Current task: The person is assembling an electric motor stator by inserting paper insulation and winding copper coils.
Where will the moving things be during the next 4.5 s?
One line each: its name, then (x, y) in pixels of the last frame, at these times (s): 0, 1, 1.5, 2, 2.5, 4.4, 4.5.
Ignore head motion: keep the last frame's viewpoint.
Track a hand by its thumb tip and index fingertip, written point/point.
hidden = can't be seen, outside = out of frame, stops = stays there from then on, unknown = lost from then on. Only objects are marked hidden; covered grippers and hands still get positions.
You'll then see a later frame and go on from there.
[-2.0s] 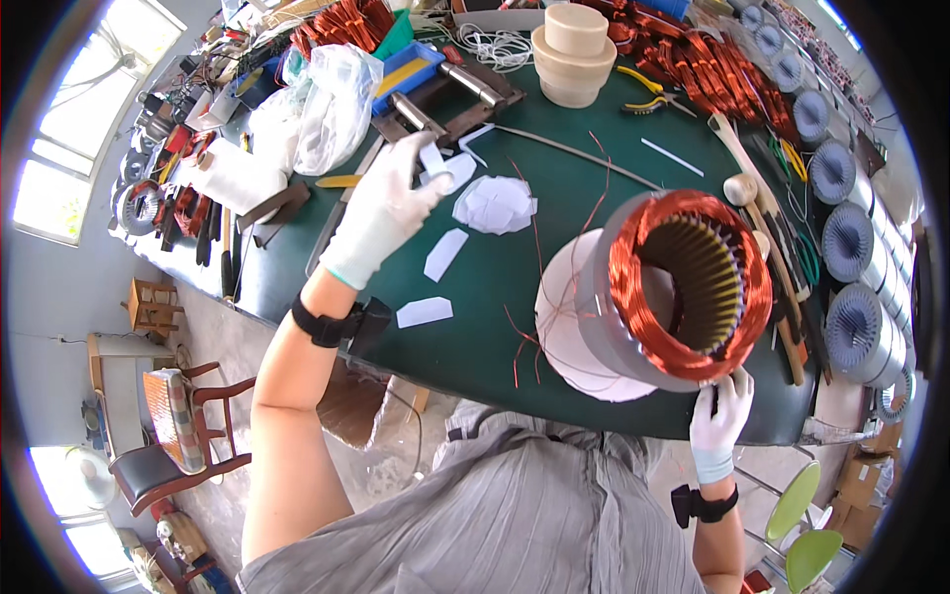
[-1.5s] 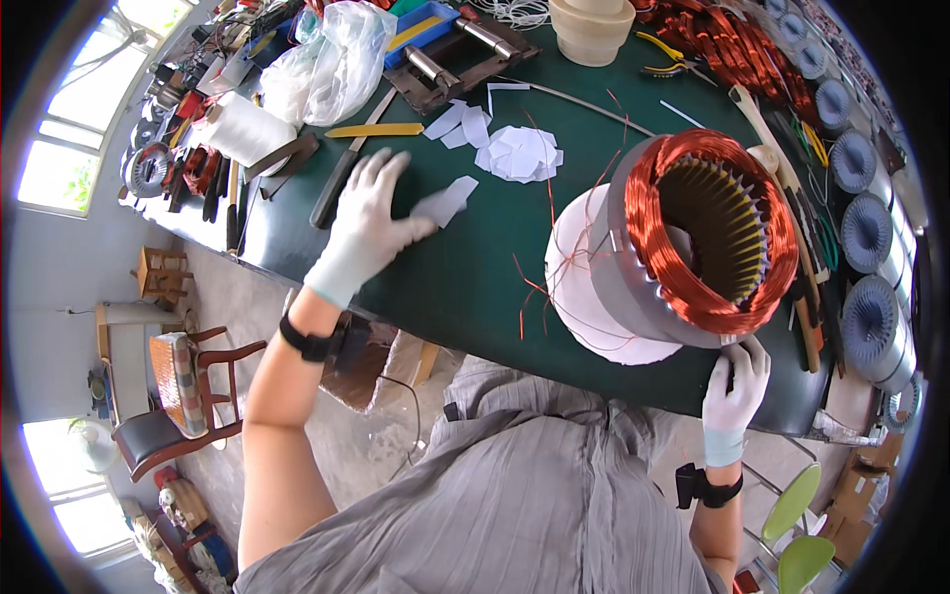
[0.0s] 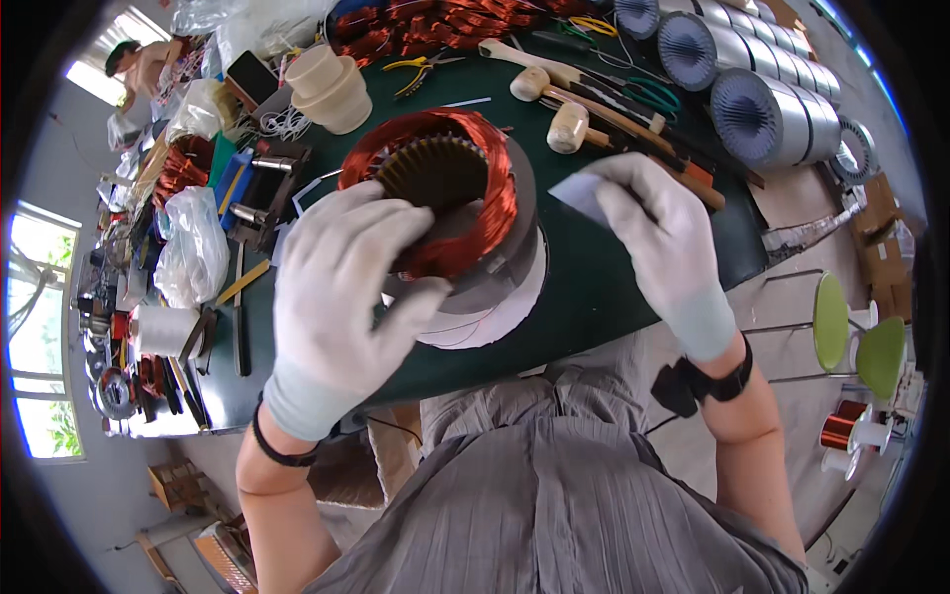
motor stator with copper coils: (442, 208) (478, 209) (489, 206) (444, 211) (446, 208) (436, 207) (436, 207)
white insulation paper piece: (582, 196) (606, 156) (563, 139) (519, 125) (479, 107) (500, 142) (500, 142)
left hand: (411, 278)/(413, 223) (416, 94)/(435, 100) (419, 97)/(422, 99) (415, 93)/(430, 95) (423, 92)/(432, 94) (304, 263)/(300, 251) (312, 272)/(305, 261)
right hand: (597, 194)/(579, 187) (549, 112)/(553, 123) (541, 103)/(548, 106) (514, 120)/(518, 122) (494, 109)/(507, 109) (637, 158)/(627, 172) (636, 163)/(625, 177)

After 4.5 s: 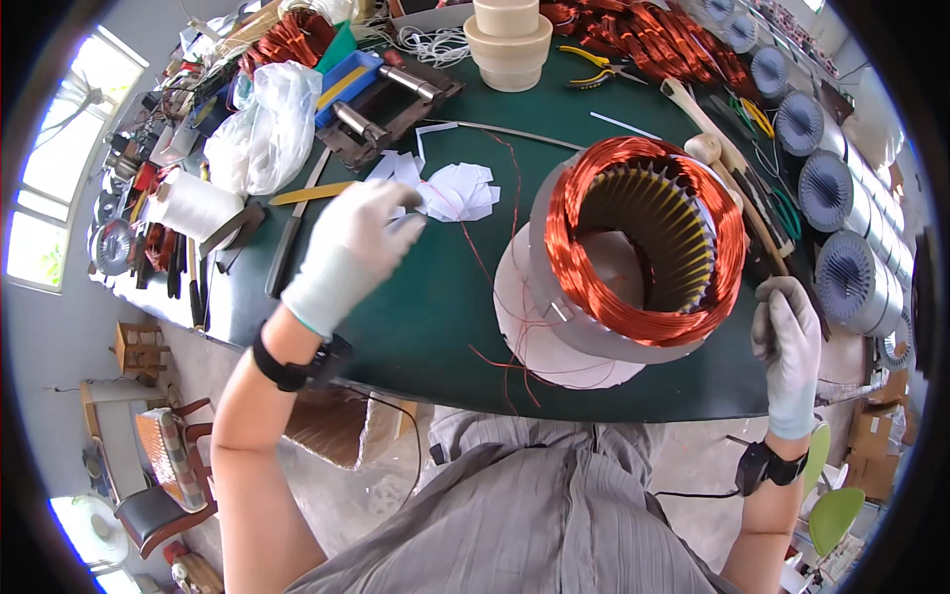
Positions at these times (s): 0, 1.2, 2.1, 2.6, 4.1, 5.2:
motor stator with copper coils: (637, 248) (637, 248) (637, 248) (621, 247) (622, 241) (644, 283)
pile of white insulation papers: (459, 193) (324, 229) hidden hidden (321, 235) (321, 235)
white insulation paper piece: hidden (311, 242) (439, 102) (490, 136) (579, 154) (573, 292)
white insulation paper piece: hidden (320, 281) (320, 281) (320, 281) (320, 281) (473, 416)
left hand: (415, 223)/(411, 206) (303, 258)/(295, 234) (441, 140)/(430, 94) (502, 117)/(499, 115) (657, 110)/(627, 90) (433, 454)/(445, 435)
right hand: (777, 290)/(760, 293) (730, 335)/(719, 337) (706, 146)/(683, 119) (653, 128)/(639, 121) (645, 120)/(620, 120) (725, 399)/(711, 347)

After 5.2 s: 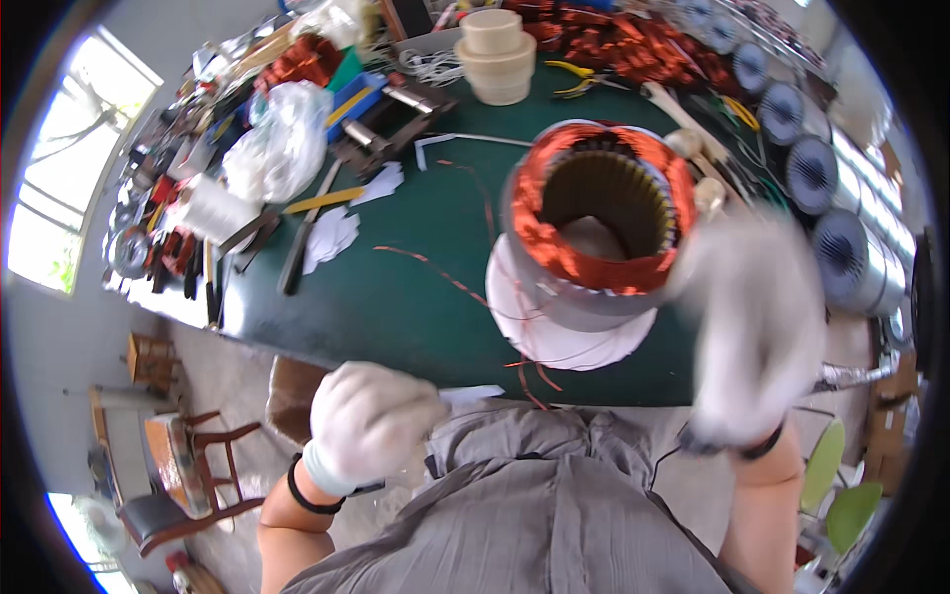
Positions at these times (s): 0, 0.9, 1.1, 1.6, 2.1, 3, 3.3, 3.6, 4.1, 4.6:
motor stator with copper coils: (598, 223) (603, 213) (626, 221) (586, 228) (599, 238) (600, 233) (606, 233) (611, 236) (607, 239) (624, 232)
white round turntable: (564, 315) (588, 325) (576, 336) stops
white insulation paper piece: (469, 395) (657, 333) (670, 274) (672, 168) (684, 147) (659, 137) (671, 136) (676, 173) (668, 183) (683, 191)
left hand: (427, 428)/(438, 404) (595, 291)/(608, 248) (606, 221)/(621, 204) (611, 125)/(610, 121) (623, 115)/(609, 134) (638, 118)/(608, 133) (669, 148)/(626, 143) (654, 133)/(616, 135) (655, 130)/(625, 142) (346, 147)/(346, 120)
right hand: (696, 327)/(673, 279) (686, 328)/(682, 323) (700, 285)/(704, 290) (684, 184)/(679, 188) (697, 169)/(688, 173) (665, 139)/(669, 143) (685, 140)/(667, 140) (675, 137)/(648, 141) (678, 150)/(670, 165) (747, 258)/(743, 261)

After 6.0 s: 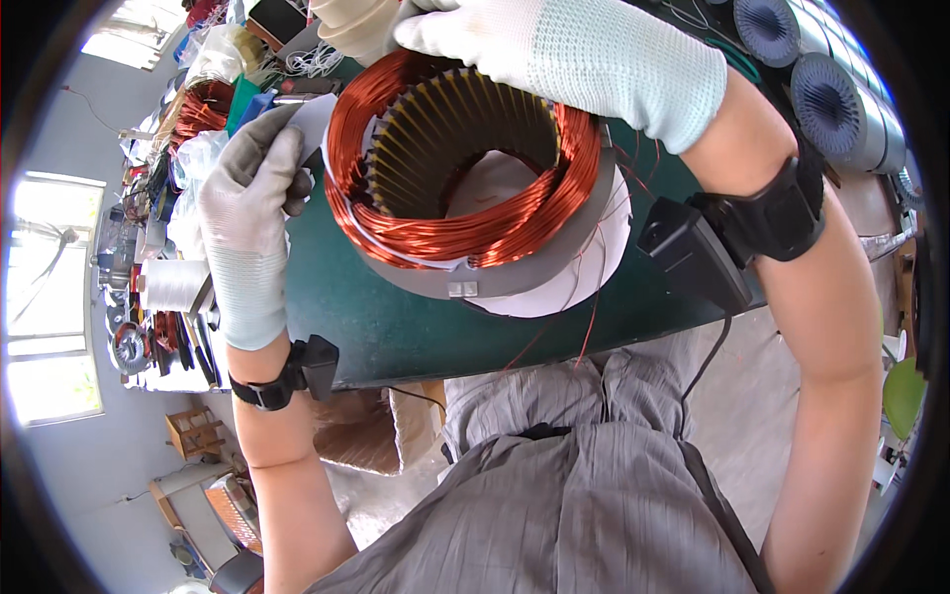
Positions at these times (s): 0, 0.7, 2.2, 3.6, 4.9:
motor stator with copper coils: (468, 171) (472, 168) (473, 184) (479, 163) (483, 159)
white insulation paper piece: (312, 123) (344, 81) (367, 150) hidden hidden
white insulation paper piece: hidden hidden hidden (243, 266) (611, 153)
left hand: (291, 124)/(297, 113) (319, 101)/(321, 82) (362, 62)/(357, 61) (238, 306)/(238, 300) (576, 243)/(548, 173)
right hand: (450, 55)/(418, 38) (437, 40)/(420, 36) (454, 58)/(418, 59) (715, 289)/(708, 266) (636, 134)/(641, 134)

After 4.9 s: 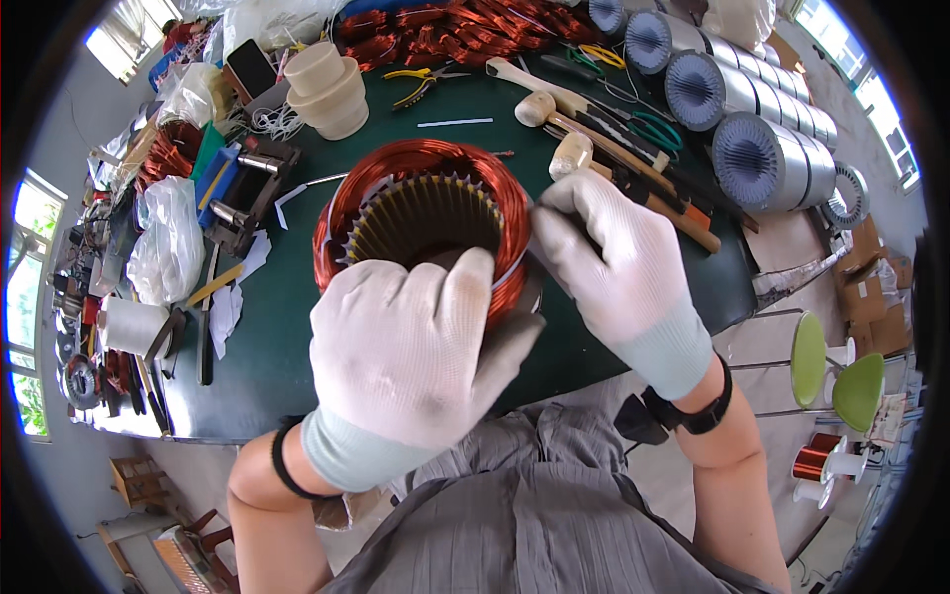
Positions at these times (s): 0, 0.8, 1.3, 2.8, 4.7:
motor stator with copper coils: (426, 245) (465, 260) (464, 253) (445, 252) (445, 252)
white insulation paper piece: (531, 238) (580, 187) (521, 136) (534, 196) hidden
left hand: (499, 316)/(477, 266) (462, 145)/(465, 142) (460, 134)/(459, 135) (324, 116)/(324, 107) (276, 256)/(280, 237)
right hand: (549, 228)/(554, 226) (558, 178)/(561, 181) (525, 136)/(528, 141) (615, 201)/(599, 182) (487, 140)/(472, 105)

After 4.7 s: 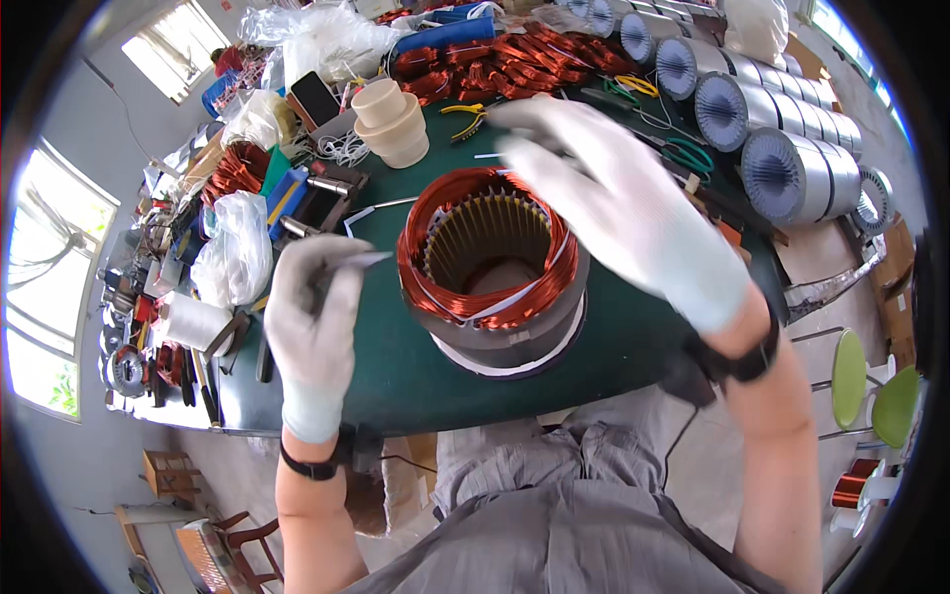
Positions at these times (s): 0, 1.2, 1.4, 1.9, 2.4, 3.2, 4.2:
white insulation paper piece: (364, 260) (404, 197) (408, 190) (442, 170) (444, 169) (358, 234) (422, 175)
left hand: (349, 263)/(354, 247) (390, 205)/(395, 196) (386, 204)/(388, 198) (410, 172)/(408, 174) (420, 165)/(419, 161) (354, 200)/(351, 205) (401, 177)/(400, 183)
right hand: (520, 167)/(508, 140) (450, 165)/(446, 158) (474, 172)/(442, 148) (493, 166)/(460, 138) (458, 178)/(466, 182) (485, 180)/(465, 159) (484, 163)/(476, 154)

